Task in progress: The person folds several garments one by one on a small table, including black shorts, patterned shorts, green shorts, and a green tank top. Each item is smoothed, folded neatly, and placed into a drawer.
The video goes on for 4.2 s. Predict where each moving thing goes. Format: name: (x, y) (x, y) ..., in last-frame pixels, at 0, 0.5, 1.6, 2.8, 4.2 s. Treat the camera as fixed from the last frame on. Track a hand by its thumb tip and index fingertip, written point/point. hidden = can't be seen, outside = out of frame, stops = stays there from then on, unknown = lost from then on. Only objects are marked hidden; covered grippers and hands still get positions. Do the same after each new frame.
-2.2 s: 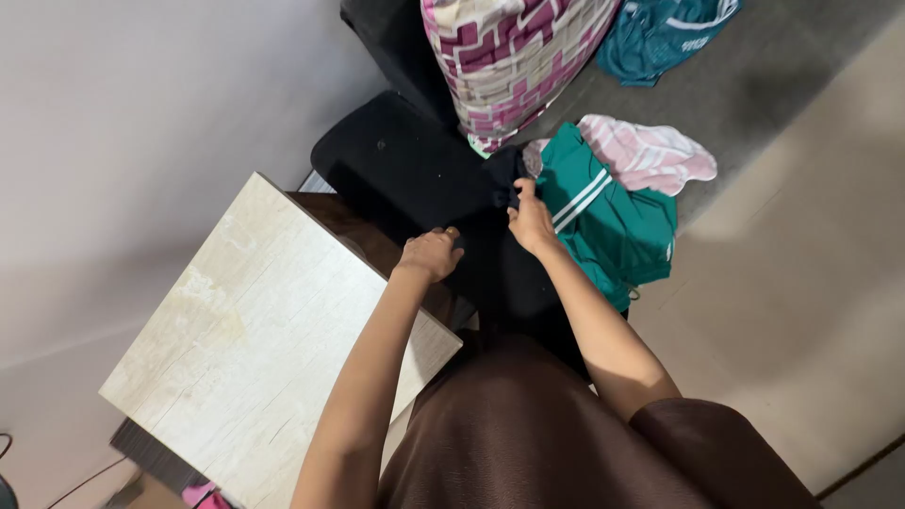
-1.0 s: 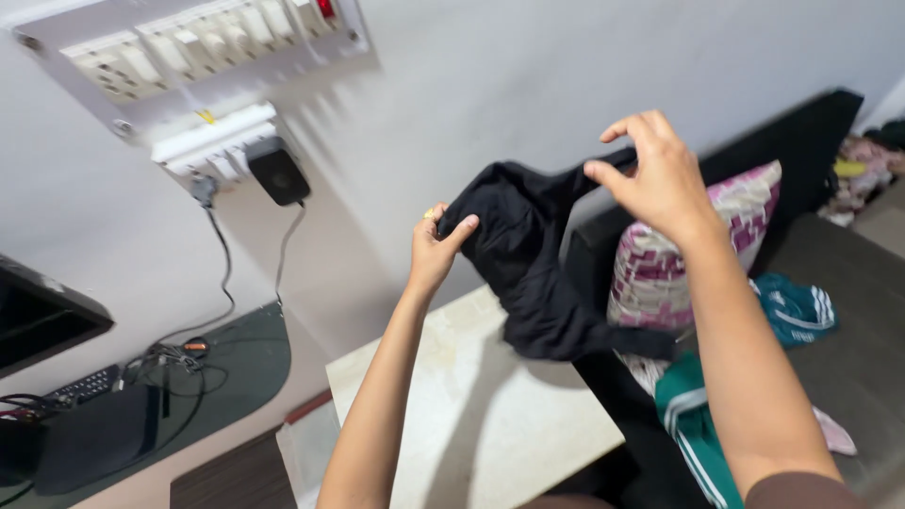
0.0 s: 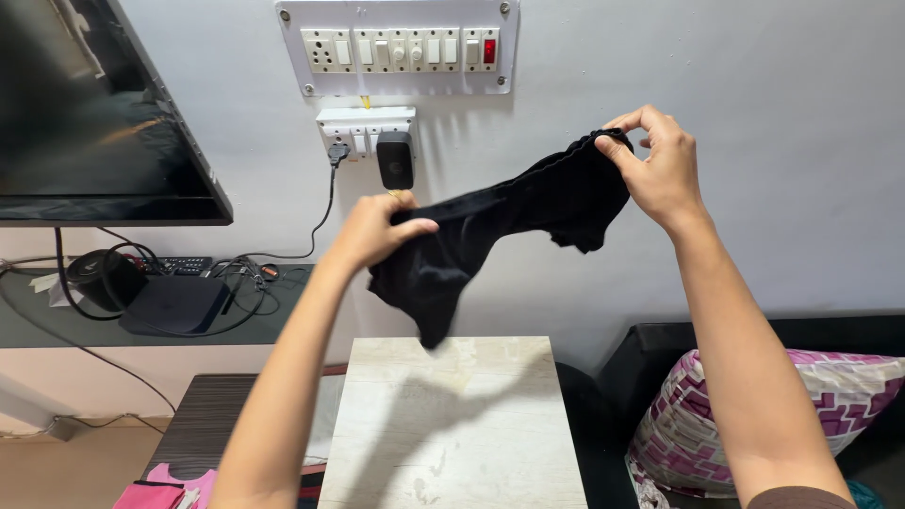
black sports bra: (488, 219) (504, 178) (521, 203) (534, 201) (533, 231)
left hand: (432, 229)/(411, 217) (386, 139)/(380, 118) (515, 139)/(498, 133) (502, 136)/(505, 122) (501, 265)/(503, 182)
right hand: (598, 137)/(617, 138) (631, 114)/(654, 113) (516, 182)/(526, 153) (577, 196)/(571, 161) (538, 217)/(527, 203)

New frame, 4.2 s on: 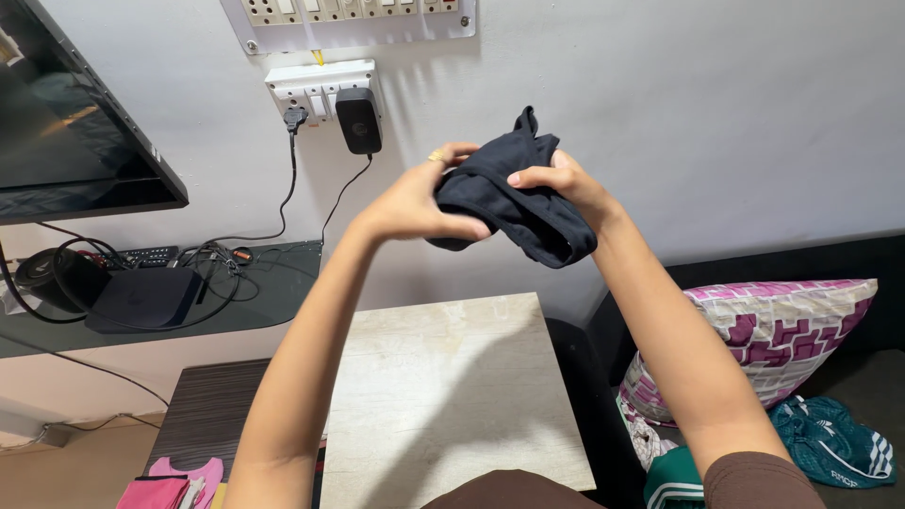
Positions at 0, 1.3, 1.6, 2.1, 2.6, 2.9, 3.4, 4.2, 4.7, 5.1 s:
black sports bra: (512, 195) (472, 234) (456, 237) (413, 215) (384, 236) (345, 219) (352, 258) (218, 452) (246, 492) (349, 464)
left hand: (482, 234)/(477, 147) (463, 225)/(465, 199) (448, 210)/(431, 204) (384, 200)/(390, 202) (379, 263)/(370, 205) (354, 250)/(324, 183) (377, 292)/(324, 228) (242, 472)/(170, 432) outside/(224, 469) outside/(306, 486)
right hand: (516, 180)/(504, 167) (487, 229)/(507, 207) (480, 215)/(496, 203) (393, 261)/(426, 215) (393, 209)/(393, 208) (363, 244)/(379, 196) (394, 291)/(371, 242) (257, 484)/(225, 417) (259, 501)/(252, 451) (360, 477)/(371, 447)

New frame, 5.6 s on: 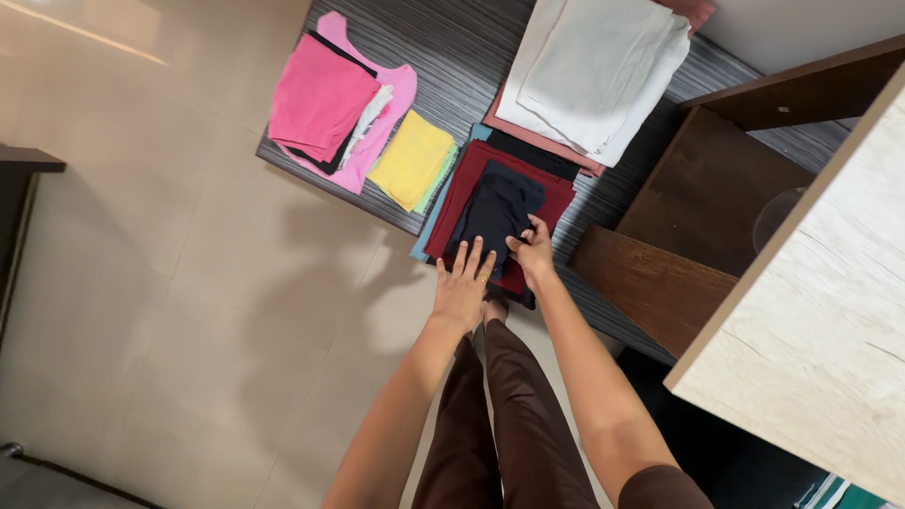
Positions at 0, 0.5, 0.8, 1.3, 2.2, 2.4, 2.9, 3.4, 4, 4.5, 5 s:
left hand: (483, 305)/(494, 251) (475, 304)/(488, 270) (474, 307)/(486, 269) (575, 280)/(574, 227) (696, 385)/(713, 332) (689, 375)/(707, 323) (766, 390)/(749, 332) outside outside outside (892, 354)/(886, 337)
right hand: (507, 239)/(526, 217) (475, 243)/(479, 211) (471, 240)/(475, 213) (644, 284)/(662, 256) (828, 464)/(889, 434) (829, 496)/(895, 457) outside outside (901, 456)/(898, 439) (848, 378)/(846, 368) (799, 341)/(809, 339)

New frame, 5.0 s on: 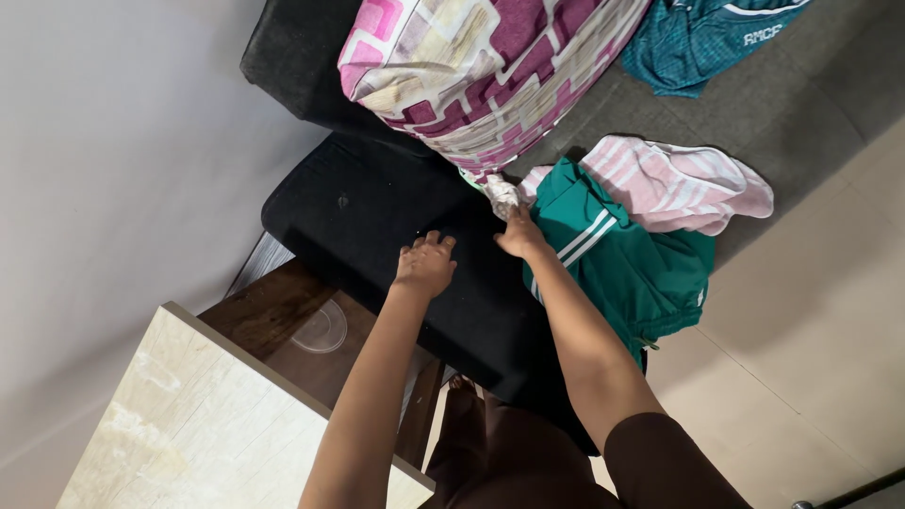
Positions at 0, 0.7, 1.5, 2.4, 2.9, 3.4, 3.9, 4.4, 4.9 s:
beige leopard-print leggings: (502, 195) (413, 264) outside outside outside hidden hidden outside hidden
left hand: (450, 264)/(447, 242) (482, 312)/(451, 235) outside unknown
right hand: (496, 236)/(513, 202) (391, 284)/(424, 266) unknown

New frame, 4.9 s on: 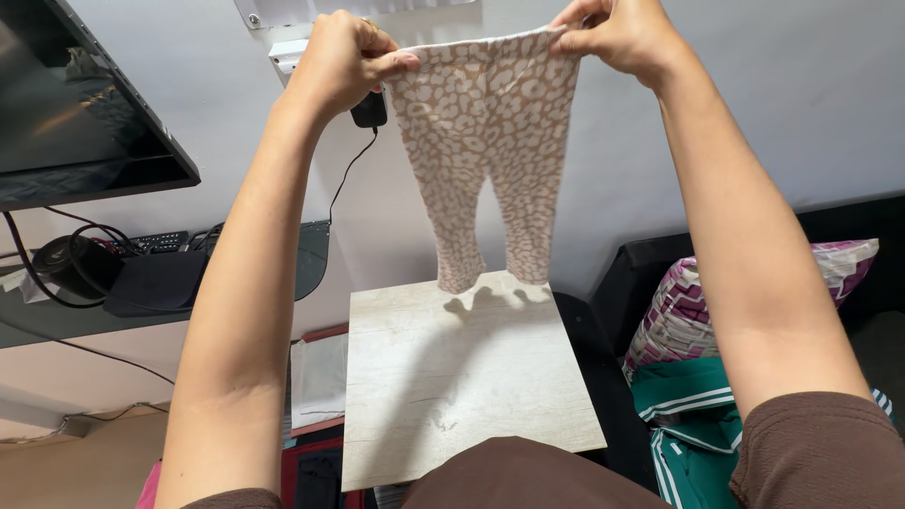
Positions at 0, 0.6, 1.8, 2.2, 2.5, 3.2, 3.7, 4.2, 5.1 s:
beige leopard-print leggings: (488, 148) (504, 148) (490, 177) (522, 195) (498, 183) (464, 182) (419, 202) (466, 317) (459, 332)
left hand: (417, 60)/(401, 59) (429, 119)/(453, 77) (473, 87)/(446, 59) (486, 81)/(455, 37) (504, 98)/(491, 74) (475, 83)/(473, 40) (364, 104)/(362, 90) (346, 298)/(341, 302) (423, 357)/(430, 351)
right hand: (555, 49)/(554, 34) (554, 21)/(580, 0) (499, 64)/(501, 55) (516, 69)/(515, 62) (513, 81)/(510, 71) (482, 259)/(483, 246) (510, 287)/(513, 291) (569, 293)/(567, 287) (496, 339)/(508, 304)

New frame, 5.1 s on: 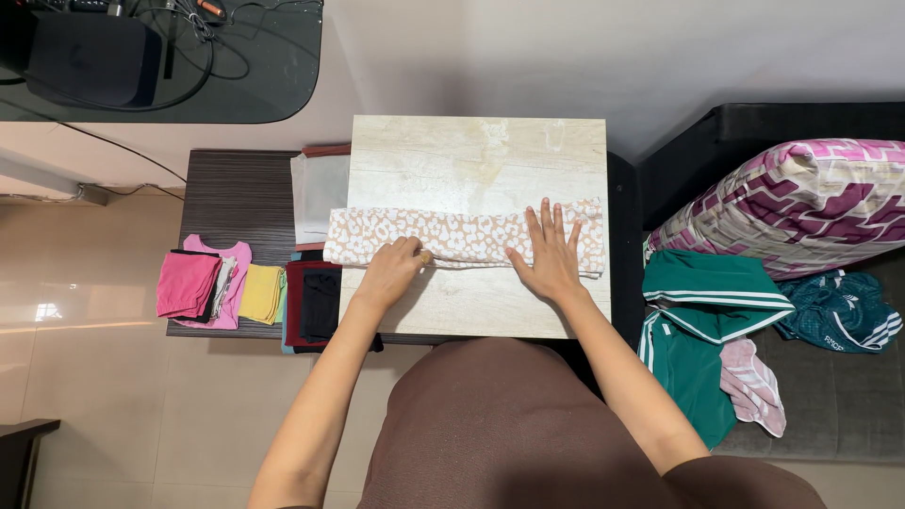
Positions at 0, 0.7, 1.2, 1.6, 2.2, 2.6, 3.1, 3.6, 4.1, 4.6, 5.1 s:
beige leopard-print leggings: (464, 238) (464, 242) (465, 244) (468, 247) (475, 246) (473, 250) (479, 255) (495, 252) (494, 251) (503, 249) (488, 249)
left hand: (417, 262)/(426, 255) (417, 282)/(427, 266) (417, 280)/(432, 266) (430, 287)/(435, 263) (467, 270)/(456, 231) (384, 262)/(324, 252) (385, 255)/(375, 242) (458, 294)/(437, 245) (469, 287)/(455, 244) (486, 283)/(482, 241) (491, 283)/(475, 250)
right hand: (508, 252)/(531, 209) (509, 253)/(530, 209) (508, 253)/(529, 209) (516, 253)/(538, 207) (500, 254)/(527, 213) (506, 254)/(537, 216) (447, 263)/(445, 252) (465, 261)/(471, 236) (496, 250)/(507, 234) (571, 257)/(604, 244) (536, 235)/(549, 220)

